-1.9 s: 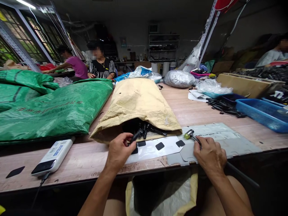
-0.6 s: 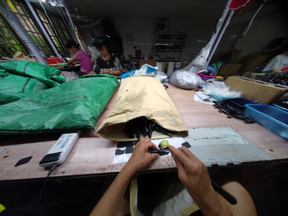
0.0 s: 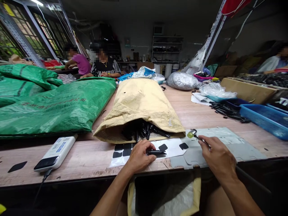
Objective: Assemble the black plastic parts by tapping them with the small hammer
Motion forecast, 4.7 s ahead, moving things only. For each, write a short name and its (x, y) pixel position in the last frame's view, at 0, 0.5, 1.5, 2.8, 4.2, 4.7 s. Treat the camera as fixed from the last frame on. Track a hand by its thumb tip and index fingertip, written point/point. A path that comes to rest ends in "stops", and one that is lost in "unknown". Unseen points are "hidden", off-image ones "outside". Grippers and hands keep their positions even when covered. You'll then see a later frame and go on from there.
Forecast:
small hammer with yellow tip and black handle: (220, 157) (221, 156) (221, 157) (220, 156) (213, 157) (217, 158)
left hand: (153, 156)/(155, 151) (157, 157)/(157, 154) (151, 162)/(153, 164) (155, 156)/(154, 152) stops
right hand: (201, 141)/(199, 136) (203, 141)/(201, 137) (203, 141)/(202, 137) (203, 140)/(201, 135) (192, 143)/(189, 139) (198, 143)/(197, 140)

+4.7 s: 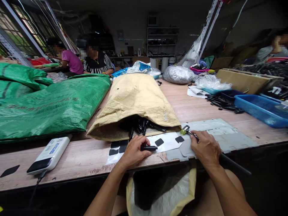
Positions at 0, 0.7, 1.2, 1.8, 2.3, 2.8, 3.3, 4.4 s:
small hammer with yellow tip and black handle: (212, 149) (213, 149) (211, 148) (212, 149) (202, 150) (179, 158) (183, 161) (196, 146)
left hand: (149, 152)/(149, 147) (154, 191)/(155, 190) (136, 132)/(132, 132) (150, 151)/(150, 147) (151, 154)/(150, 149) (150, 153)/(150, 148) (151, 153)/(150, 149) (150, 146)/(150, 149)
right hand: (193, 136)/(192, 133) (193, 135)/(192, 132) (193, 136)/(192, 132) (193, 136)/(193, 133) (183, 137)/(179, 131) (163, 147)/(156, 141) (165, 150)/(158, 143) (179, 139)/(176, 137)

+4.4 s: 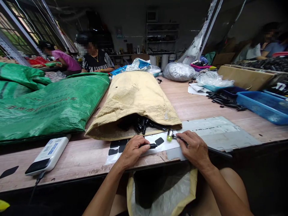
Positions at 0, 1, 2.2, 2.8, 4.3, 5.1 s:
small hammer with yellow tip and black handle: (197, 145) (198, 145) (196, 144) (198, 146) (198, 146) (184, 158)
black plastic part: (149, 146) (151, 147) (151, 146) (158, 161) hidden hidden
black plastic part: hidden hidden hidden hidden (140, 139) (151, 148)
left hand: (149, 145)/(150, 148) (150, 144)/(150, 150) (151, 149)/(152, 149) (160, 164)/(159, 162) (140, 141)/(140, 139) (151, 152)/(151, 148)
right hand: (180, 138)/(177, 136) (180, 139)/(177, 135) (154, 149)/(156, 149) (175, 136)/(175, 136) (175, 137)/(174, 135) (163, 145)/(158, 141)

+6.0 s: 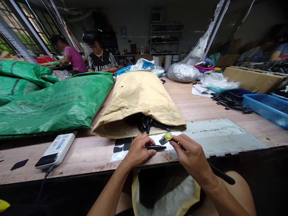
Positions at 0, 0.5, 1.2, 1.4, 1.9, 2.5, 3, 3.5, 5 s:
small hammer with yellow tip and black handle: (197, 158) (215, 149) stops
black plastic part: (156, 148) (154, 145) (149, 138) (146, 138) (154, 144) (157, 147) (156, 148) (156, 148) (155, 151)
left hand: (154, 151)/(154, 147) (153, 150)/(154, 144) (151, 140)/(151, 139) (148, 137)/(149, 137) (153, 145)/(156, 143) (152, 147)/(155, 147) (153, 148)/(157, 148) (152, 150)/(156, 146) (157, 152)/(159, 152)
right hand: (172, 142)/(168, 139) (192, 134)/(190, 131) (152, 143)/(151, 141) (152, 143)/(154, 139) (154, 146)/(157, 144) (156, 149)/(161, 151) (156, 150)/(163, 155) (157, 153)/(162, 153) (174, 143)/(175, 139)

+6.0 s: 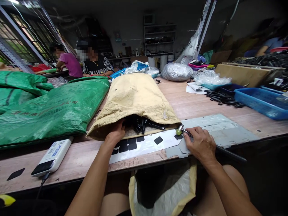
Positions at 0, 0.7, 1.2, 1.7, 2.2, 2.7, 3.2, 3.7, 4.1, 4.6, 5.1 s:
small hammer with yellow tip and black handle: (208, 144) (207, 144) (185, 152) (175, 155) (189, 149) (197, 138) (199, 138) (200, 137) (199, 138) (199, 138) (194, 143)
right hand: (186, 133)/(187, 131) (187, 133)/(188, 132) (169, 140)/(165, 135) (158, 146)/(152, 141) (170, 139)/(166, 134) (180, 136)/(178, 134) (181, 136)/(178, 134) (181, 136)/(178, 133) (181, 136)/(178, 133) (181, 136)/(178, 133) (176, 137)/(172, 132)

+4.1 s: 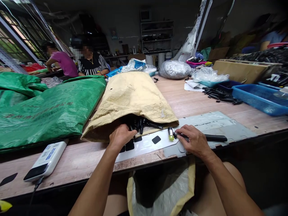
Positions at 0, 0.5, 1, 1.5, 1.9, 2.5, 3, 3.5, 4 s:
small hammer with yellow tip and black handle: (197, 136) (197, 136) (191, 142) (171, 146) (178, 148) (202, 136) stops
left hand: (134, 131)/(130, 133) (145, 145)/(146, 142) (148, 148)/(148, 145) (148, 149)/(148, 146) (148, 149)/(149, 145) (146, 144)/(149, 145) stops
right hand: (179, 135)/(176, 132) (179, 135)/(176, 132) (174, 136)/(169, 131) (157, 144)/(149, 139) (162, 142)/(155, 138) (185, 132)/(180, 129) (148, 150)/(151, 147) (149, 148)/(151, 148) (149, 152)/(151, 147)

